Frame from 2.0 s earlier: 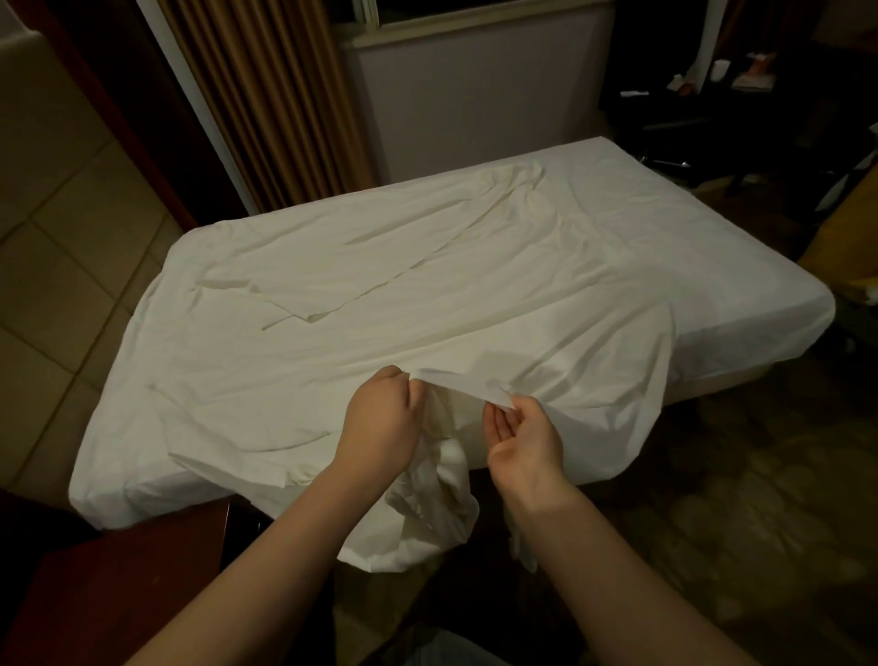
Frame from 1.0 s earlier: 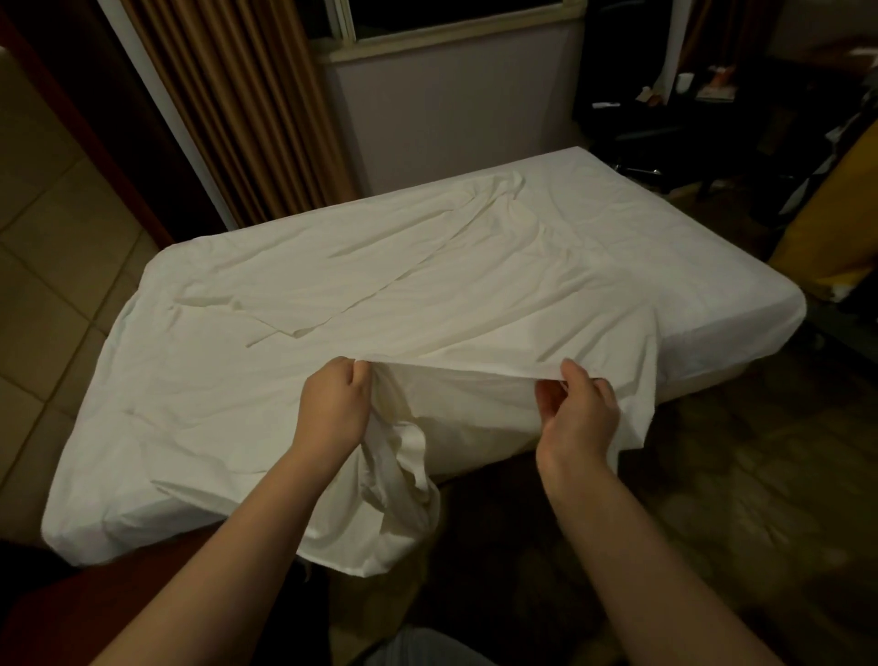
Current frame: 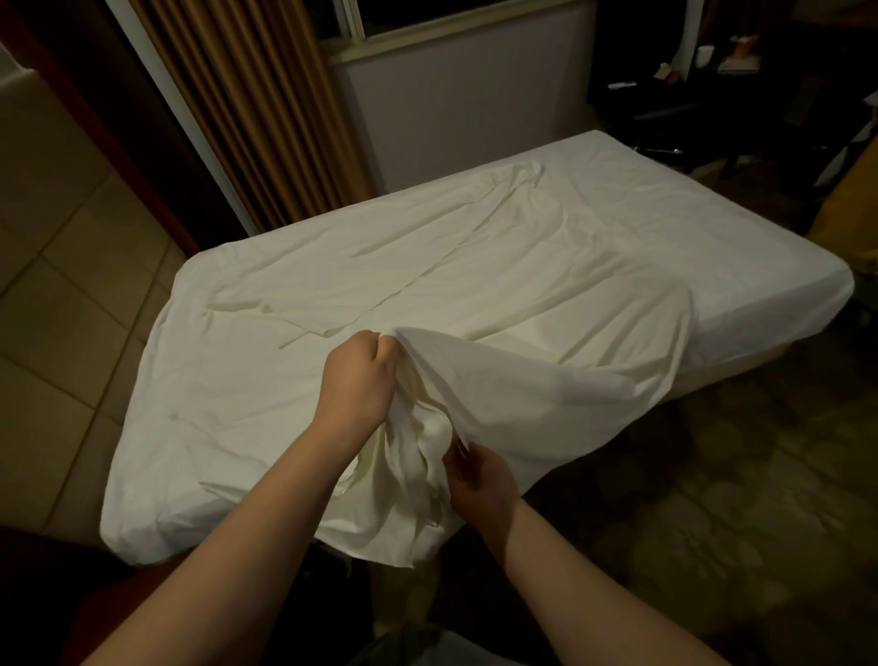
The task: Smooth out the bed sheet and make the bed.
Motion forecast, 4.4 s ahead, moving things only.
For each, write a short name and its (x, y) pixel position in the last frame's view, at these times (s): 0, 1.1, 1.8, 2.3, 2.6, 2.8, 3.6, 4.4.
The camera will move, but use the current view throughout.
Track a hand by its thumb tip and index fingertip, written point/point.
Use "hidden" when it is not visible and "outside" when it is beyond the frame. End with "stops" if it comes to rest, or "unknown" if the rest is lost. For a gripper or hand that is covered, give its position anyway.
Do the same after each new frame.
white bed sheet: (412, 330) (417, 332) (416, 338) (432, 336) (443, 332) (446, 327) (454, 326) (441, 351)
left hand: (380, 335)/(377, 363) (403, 298)/(397, 328) (368, 308)/(374, 335) (389, 327)/(381, 359) (396, 332)/(392, 362) (396, 332)/(391, 363) (388, 350)/(389, 378) (556, 406)/(550, 429)
right hand: (464, 422)/(456, 438) (477, 435)/(442, 431) (524, 418)/(522, 421) (585, 404)/(583, 404) (602, 395)/(610, 398) (617, 380)/(616, 384) (621, 356)/(629, 358) (565, 387)/(599, 364)

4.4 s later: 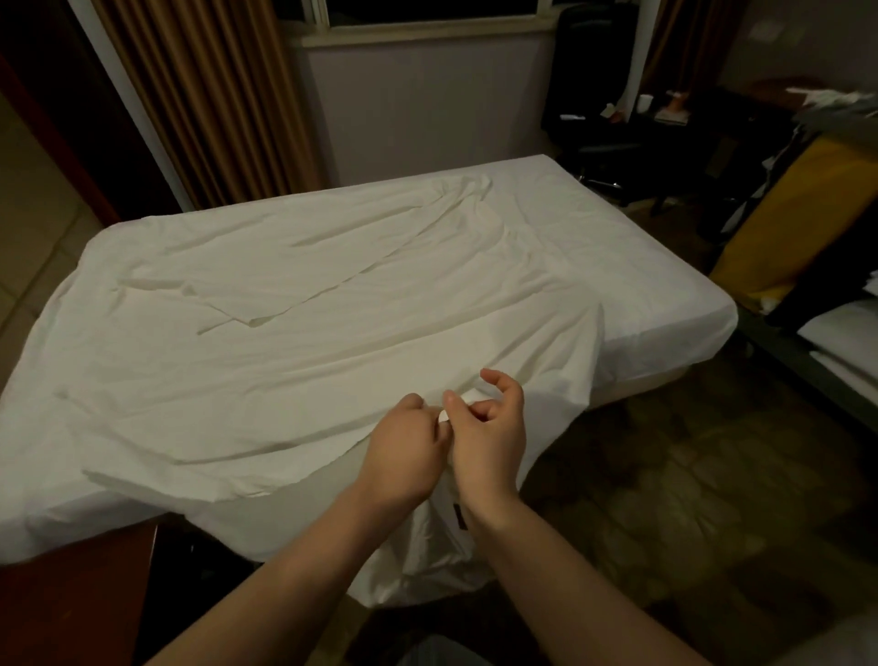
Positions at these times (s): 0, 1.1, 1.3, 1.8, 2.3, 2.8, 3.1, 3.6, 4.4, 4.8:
white bed sheet: (336, 343) (351, 335) (335, 332) (326, 326) (318, 319) (321, 319) (318, 320) (321, 326) (317, 330) (339, 333)
left hand: (443, 404)/(438, 426) (415, 333)/(401, 371) (410, 331)/(398, 370) (367, 344)/(354, 377) (343, 330)/(338, 374) (341, 332)/(333, 372) (329, 332)/(312, 366) (367, 375)/(350, 402) (373, 414)/(350, 445) (418, 437)/(395, 465)
right hand: (451, 386)/(483, 367) (523, 418)/(524, 411) (519, 461)/(511, 463) (623, 497)/(612, 488) (665, 432)/(656, 411) (668, 456)/(665, 445) (628, 494)/(620, 484) (693, 467)/(697, 467) (672, 462)/(751, 435) (785, 460)/(862, 403)

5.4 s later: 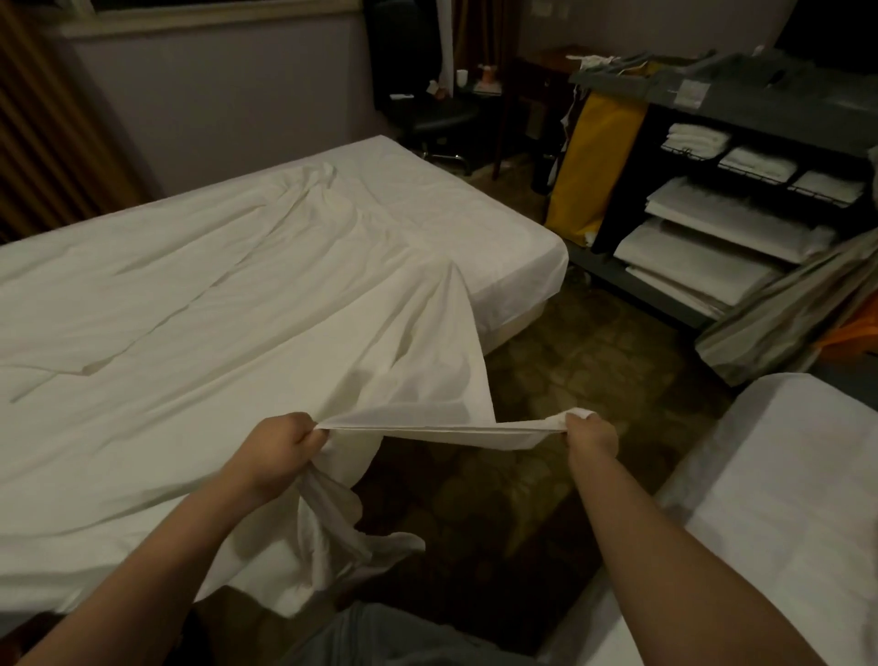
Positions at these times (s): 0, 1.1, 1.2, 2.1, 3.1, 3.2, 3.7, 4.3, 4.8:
white bed sheet: (206, 350) (180, 336) (174, 329) (103, 269) (249, 363) stops
left hand: (332, 419)/(308, 449) (281, 380)/(277, 415) (282, 373)/(273, 404) (13, 270)/outside unknown
right hand: (569, 417)/(571, 425) (364, 364)/(363, 342) (301, 406)/(298, 377) (248, 191)/(255, 185) unknown

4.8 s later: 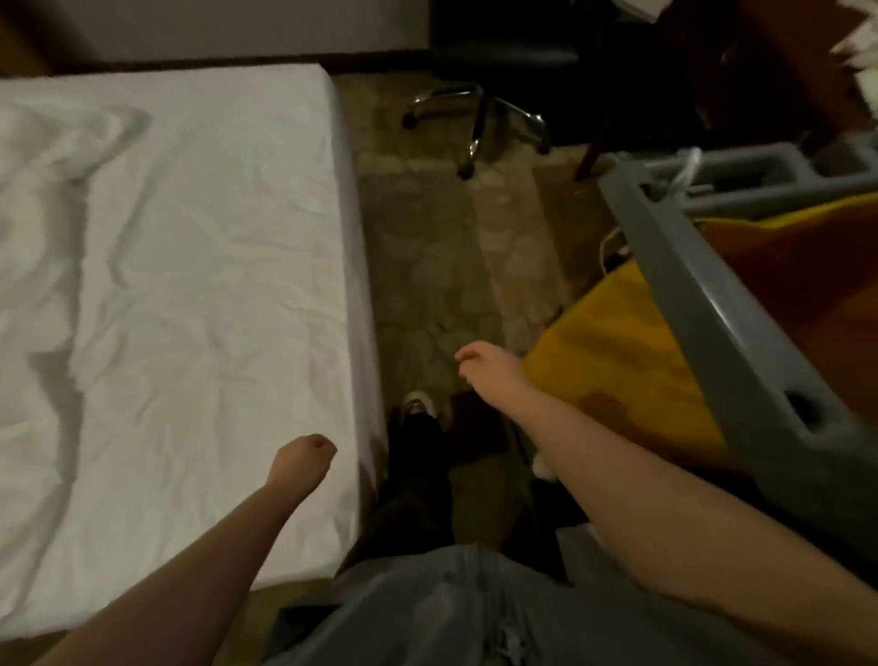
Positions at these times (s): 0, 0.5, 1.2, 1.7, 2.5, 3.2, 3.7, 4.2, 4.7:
white bed sheet: (34, 330) (34, 330) (34, 330) (34, 330) (34, 330) (34, 330) (34, 330) outside outside
left hand: (328, 448)/(333, 459) (355, 150)/(362, 165) (269, 40)/(274, 33) outside outside outside outside outside outside
right hand: (462, 358)/(454, 358) (503, 239)/(503, 246) outside outside outside outside outside outside outside

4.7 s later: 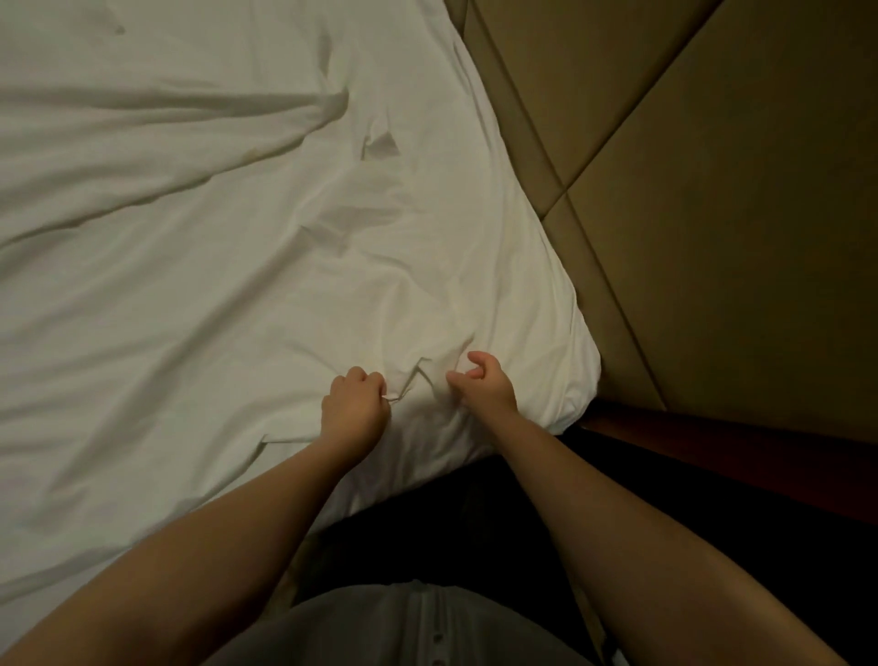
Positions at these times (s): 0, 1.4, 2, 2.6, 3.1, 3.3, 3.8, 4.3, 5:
white bed sheet: (185, 233) (205, 184) (172, 217) (254, 251) (265, 266) (275, 272) (233, 273) (233, 273) (27, 95)
left hand: (374, 391)/(375, 392) (331, 314)/(342, 324) (430, 366)/(438, 365) (495, 426)/(488, 422) (496, 417)/(491, 420) (502, 425)/(494, 433) (458, 411)/(464, 409) (256, 300)/(269, 287) (193, 203)/(188, 178)
right hand: (449, 373)/(463, 359) (496, 347)/(515, 322) (415, 313)/(421, 334) (501, 395)/(516, 379) (538, 389)/(532, 395) (549, 408)/(541, 418) (532, 419)/(546, 390) (396, 294)/(386, 294) (311, 113)/(316, 105)

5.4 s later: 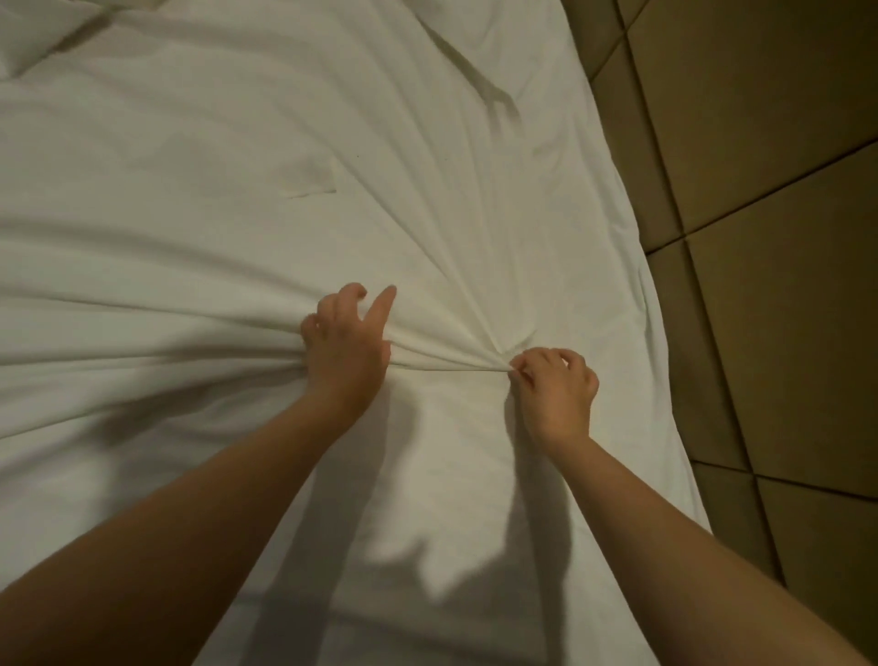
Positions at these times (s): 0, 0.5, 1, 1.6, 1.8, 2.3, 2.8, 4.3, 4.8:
white bed sheet: (268, 268) (225, 297) (213, 313) (206, 337) (245, 347) (289, 351) (307, 379) (414, 612) (484, 591)
left hand: (373, 354)/(382, 305) (394, 384)/(391, 394) (417, 410)/(416, 412) (396, 374)/(365, 303) (412, 367)/(391, 293) (400, 378)/(394, 365) (412, 380)/(410, 356) outside/(579, 655) (618, 665)/(606, 649)
right hand: (521, 367)/(515, 368) (428, 345)/(417, 326) (440, 375)/(436, 355) (480, 416)/(494, 442) (533, 472)/(528, 477) (507, 460)/(513, 423) (553, 504)/(544, 514) (608, 474)/(602, 500) (596, 619)/(605, 617)

